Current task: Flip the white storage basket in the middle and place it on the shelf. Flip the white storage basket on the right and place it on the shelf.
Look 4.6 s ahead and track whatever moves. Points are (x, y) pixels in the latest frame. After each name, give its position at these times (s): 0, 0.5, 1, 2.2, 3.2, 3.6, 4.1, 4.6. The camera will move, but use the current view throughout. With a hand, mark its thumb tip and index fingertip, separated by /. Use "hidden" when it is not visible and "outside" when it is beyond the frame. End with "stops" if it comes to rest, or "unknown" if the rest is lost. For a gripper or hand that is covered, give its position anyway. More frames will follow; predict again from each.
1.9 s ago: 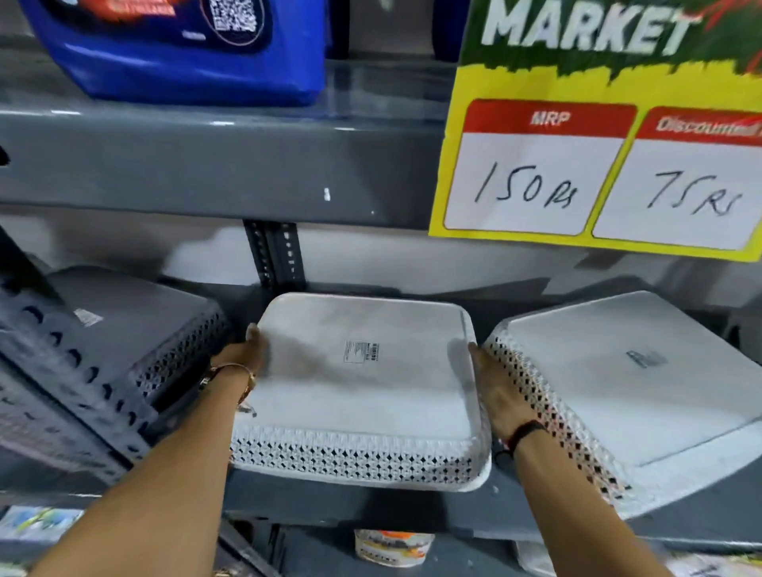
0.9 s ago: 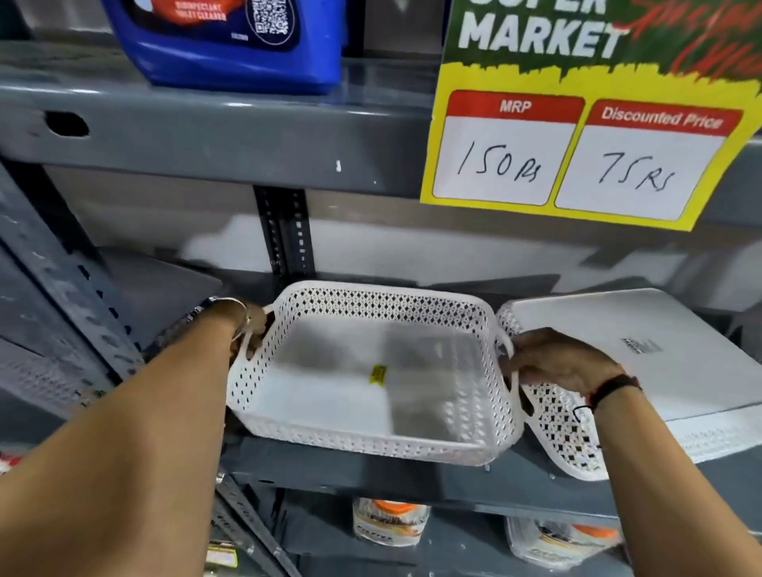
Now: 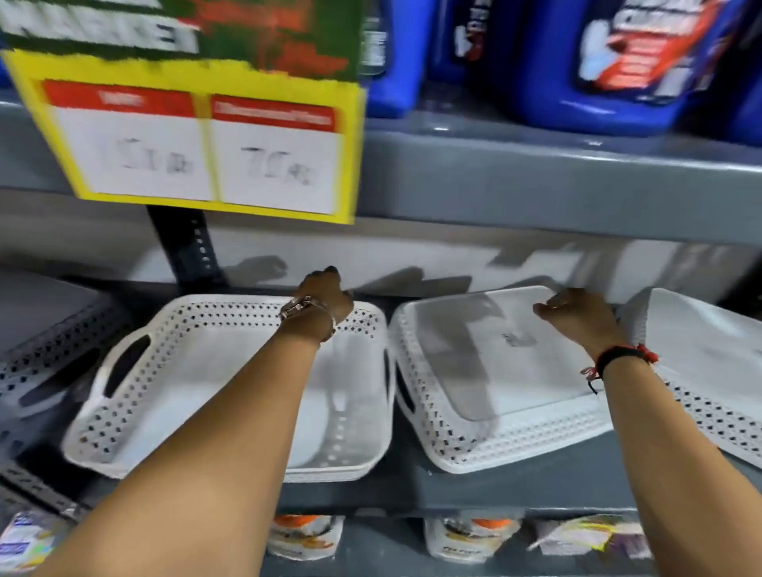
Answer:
white perforated storage basket: (506, 375) (515, 372) (529, 348) (536, 394) (542, 398) stops
white perforated storage basket: (705, 369) (705, 369) (705, 369) (705, 369) (700, 388) (661, 391) (683, 355) (709, 364)
left hand: (348, 290)/(336, 284) (425, 353)/(411, 353) (405, 297)/(393, 321) (415, 358)/(404, 369) (613, 321)/(575, 325) (684, 317)/(646, 317) (671, 279)/(660, 302) (674, 345)/(693, 355)
right hand: (540, 304)/(549, 319) (590, 321)/(579, 334) (592, 320)/(573, 320) (650, 400)/(669, 401) outside outside outside outside

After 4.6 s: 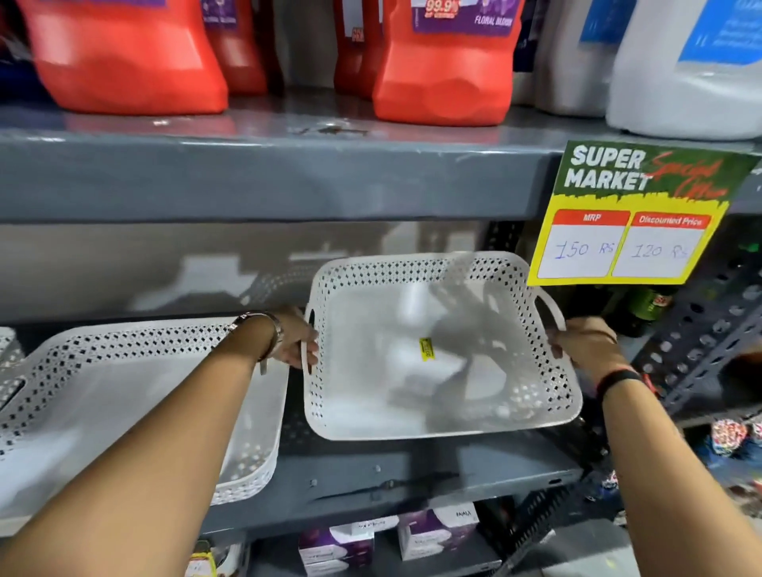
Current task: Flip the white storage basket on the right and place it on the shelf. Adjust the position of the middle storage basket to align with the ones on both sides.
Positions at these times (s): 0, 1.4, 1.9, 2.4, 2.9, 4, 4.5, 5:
white perforated storage basket: (131, 422) (131, 422) (139, 416) (154, 401) (168, 367) (136, 432) (138, 426) (138, 425)
white perforated storage basket: (435, 347) (432, 384) stops
left hand: (314, 337)/(317, 345) (173, 339)/(149, 319) outside (4, 425)/(1, 421) (32, 396)/(27, 392) outside outside outside
right hand: (549, 341)/(552, 349) (399, 331)/(413, 344) (248, 407)/(304, 381) (287, 394)/(292, 383) (287, 366)/(300, 354) (283, 421)/(297, 401) (281, 415)/(292, 401) (275, 405)/(293, 396)

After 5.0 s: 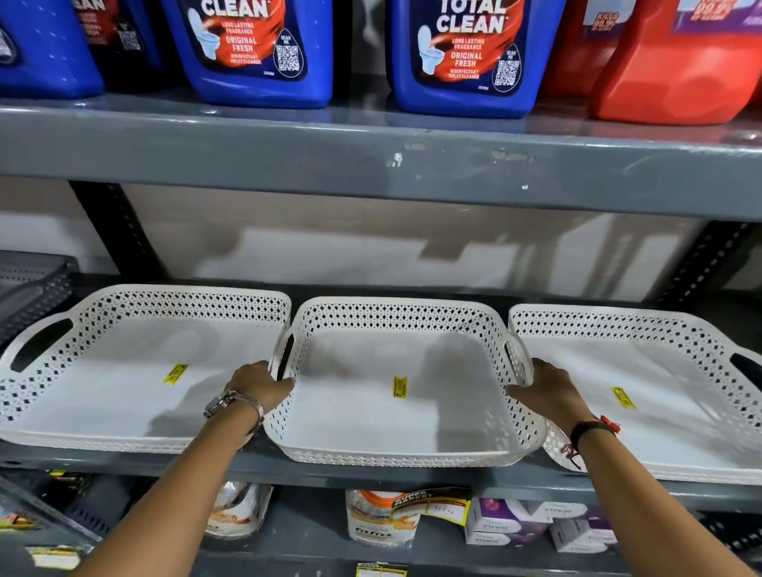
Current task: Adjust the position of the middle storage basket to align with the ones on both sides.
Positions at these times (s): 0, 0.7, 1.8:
left hand: (292, 372)/(268, 364) (283, 353)/(281, 335) (292, 356)/(285, 347)
right hand: (507, 383)/(519, 378) (508, 371)/(513, 357) (511, 373)/(514, 364)

